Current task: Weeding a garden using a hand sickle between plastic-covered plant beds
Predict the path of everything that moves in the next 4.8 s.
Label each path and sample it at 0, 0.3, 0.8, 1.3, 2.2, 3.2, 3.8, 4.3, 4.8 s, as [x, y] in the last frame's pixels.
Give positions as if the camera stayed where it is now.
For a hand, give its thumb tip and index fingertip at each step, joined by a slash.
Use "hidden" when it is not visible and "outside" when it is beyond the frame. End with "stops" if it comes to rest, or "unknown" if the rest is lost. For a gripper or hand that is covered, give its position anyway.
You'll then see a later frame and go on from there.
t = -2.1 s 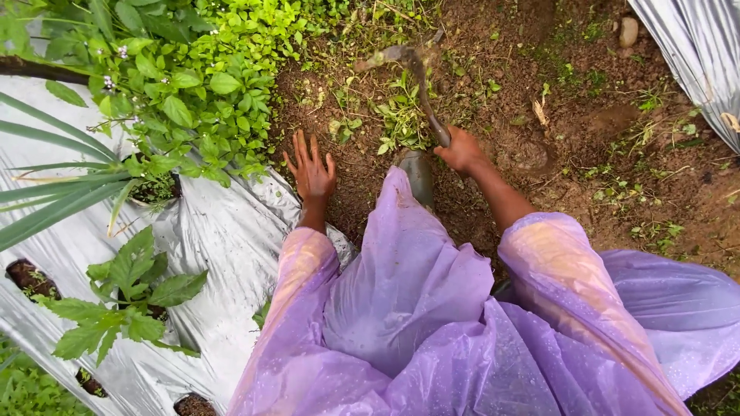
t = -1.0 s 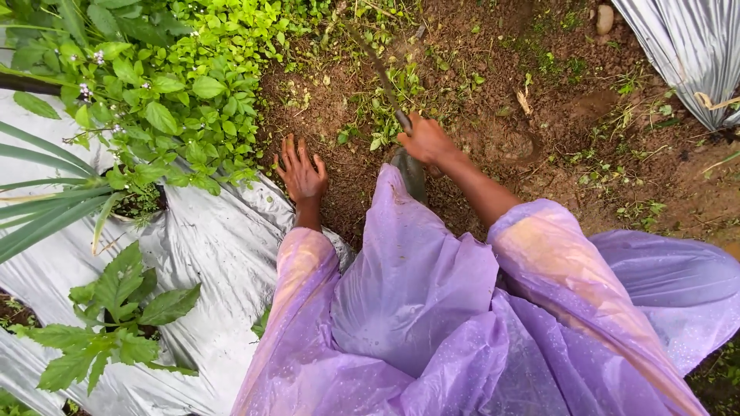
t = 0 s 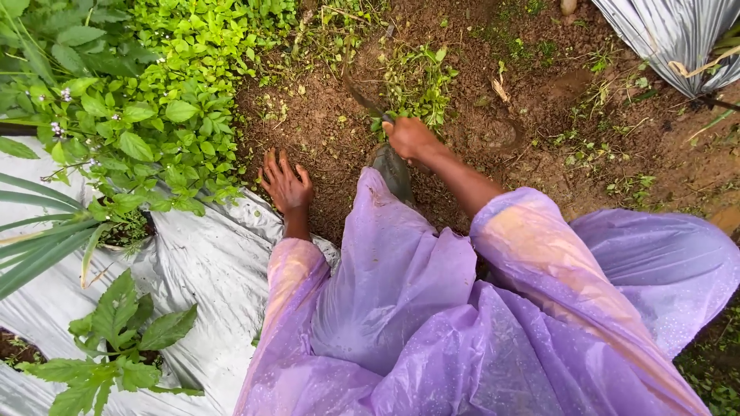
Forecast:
curved hand sickle: [372, 107] [432, 99] [405, 139] [413, 116] [439, 150] [512, 98] [554, 105] [561, 101] [581, 84]
bunch of cut weeds: [419, 90] [426, 92] [443, 97] [449, 90] [457, 92] stops
left hand: [295, 165]/[283, 151] [297, 164]/[284, 151] [297, 167]/[283, 153] [297, 166]/[282, 153] [297, 166]/[284, 152] [310, 149]/[293, 133] [439, 140]/[426, 161] [446, 139]/[442, 143] [464, 62]/[469, 47]
right hand: [385, 129]/[396, 140] [443, 118]/[453, 137] [423, 153]/[437, 161] [432, 135]/[442, 145] [461, 155]/[482, 157] [555, 119]/[558, 124] [587, 132]/[593, 138] [594, 125]/[596, 130] [605, 109]/[609, 109]

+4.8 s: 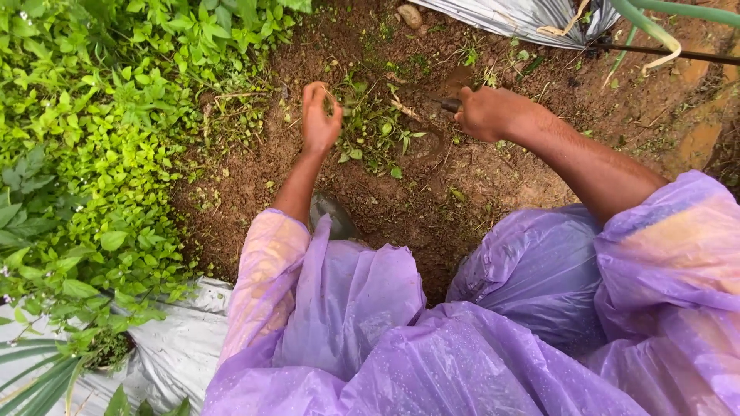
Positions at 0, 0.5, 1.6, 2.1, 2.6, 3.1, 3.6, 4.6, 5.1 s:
curved hand sickle: [425, 101] [445, 92] [414, 112] [402, 135] [397, 143] [394, 159] [379, 168] outside hidden
bunch of cut weeds: [368, 125] [358, 114] [360, 134] [362, 132] [368, 139] [364, 138] [340, 134] outside hidden
left hand: [336, 107]/[334, 94] [400, 141]/[411, 115] [338, 127]/[342, 94] [337, 129]/[340, 97] [363, 139]/[340, 114] [347, 141]/[343, 114] [349, 138]/[322, 118] unknown
right hand: [451, 118]/[467, 110] [474, 111]/[488, 107] [444, 151]/[444, 147] [427, 176]/[431, 167] [422, 180]/[424, 173] [407, 204]/[410, 191] [396, 197]/[395, 192] outside unknown

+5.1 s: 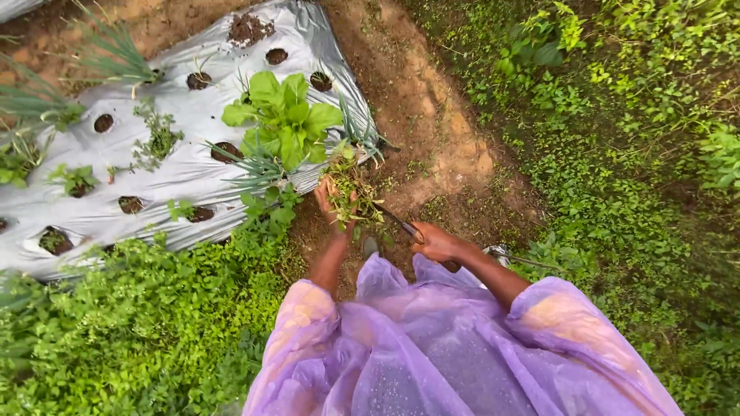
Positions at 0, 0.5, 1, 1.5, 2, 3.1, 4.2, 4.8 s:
curved hand sickle: [388, 214] [445, 206] [528, 177] [539, 137] [511, 33] outside outside outside
bunch of cut weeds: [350, 188] [416, 165] [498, 134] [507, 100] [477, 5] outside outside outside
left hand: [355, 187]/[329, 173] [418, 171]/[397, 149] [498, 137]/[478, 113] [507, 103]/[483, 83] [477, 9]/outside outside outside outside
right hand: [416, 244]/[416, 242] [462, 245]/[462, 239] [547, 216]/[547, 211] [560, 174]/[560, 169] [534, 60]/[534, 58] outside outside outside

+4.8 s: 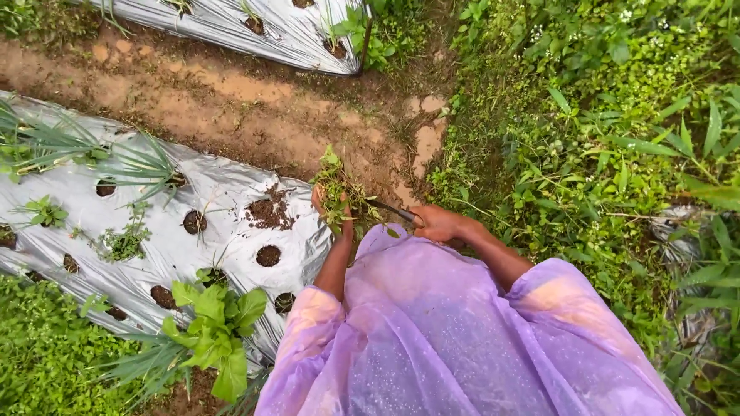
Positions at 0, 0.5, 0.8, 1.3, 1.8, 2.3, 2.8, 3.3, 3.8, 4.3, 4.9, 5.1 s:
curved hand sickle: [388, 208] [374, 127] [355, 83] [308, 28] outside outside outside outside outside outside outside outside
bunch of cut weeds: [341, 194] [328, 113] [306, 63] [257, 8] outside outside outside outside outside outside outside outside
left hand: [340, 194]/[312, 185] [330, 125]/[302, 116] [300, 69]/[270, 62] [246, 47]/[215, 46] outside [159, 10]/[139, 26] [64, 27]/[42, 42] outside outside outside outside outside
right hand: [416, 233]/[414, 226] [403, 147]/[403, 142] [390, 97]/[383, 96] [345, 32]/[345, 31] outside outside outside outside outside outside outside outside

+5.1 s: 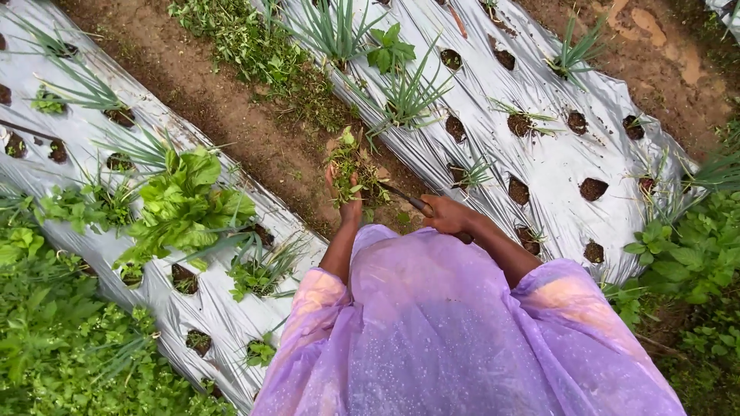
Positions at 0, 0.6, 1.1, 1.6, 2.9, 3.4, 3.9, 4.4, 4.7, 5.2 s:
curved hand sickle: [398, 192] [343, 81] [410, 168] [438, 207] [383, 100] [358, 116] [338, 133] [353, 150] [340, 154] [295, 134]
bunch of cut weeds: [353, 170] [291, 92] stops
left hand: [353, 175]/[328, 163] [293, 126]/[283, 110] [294, 222]/[294, 224] [296, 231]/[298, 233] [277, 166]/[283, 167] [322, 130]/[330, 112] [316, 133]/[324, 129] [318, 138]/[320, 137] [303, 139]/[304, 140] [267, 133]/[272, 131]
right hand: [425, 224]/[429, 216] [361, 111]/[362, 95] [426, 213]/[435, 213] [452, 242]/[456, 236] [416, 143]/[420, 135] [393, 155]/[398, 152] [368, 163]/[372, 161] [377, 159]/[376, 137] [335, 94]/[336, 83] [318, 164]/[322, 132]

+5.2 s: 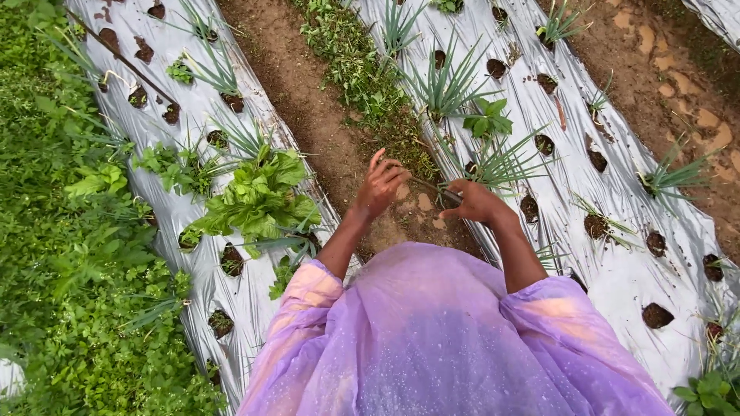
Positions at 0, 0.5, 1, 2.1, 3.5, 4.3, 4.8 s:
curved hand sickle: [424, 184] [452, 175] [467, 179] [468, 190] [503, 179] [566, 385] outside
left hand: [404, 177]/[410, 176] [415, 163]/[419, 160] [428, 158]/[433, 155] [417, 162]/[419, 159] [436, 167]/[437, 165] [457, 238]/[458, 236] [520, 322]/[518, 319]
right hand: [440, 218]/[448, 189] [474, 198]/[485, 200] [491, 204]/[501, 209] [491, 218]/[501, 223] [516, 228]/[519, 236] [536, 400]/[530, 414] outside

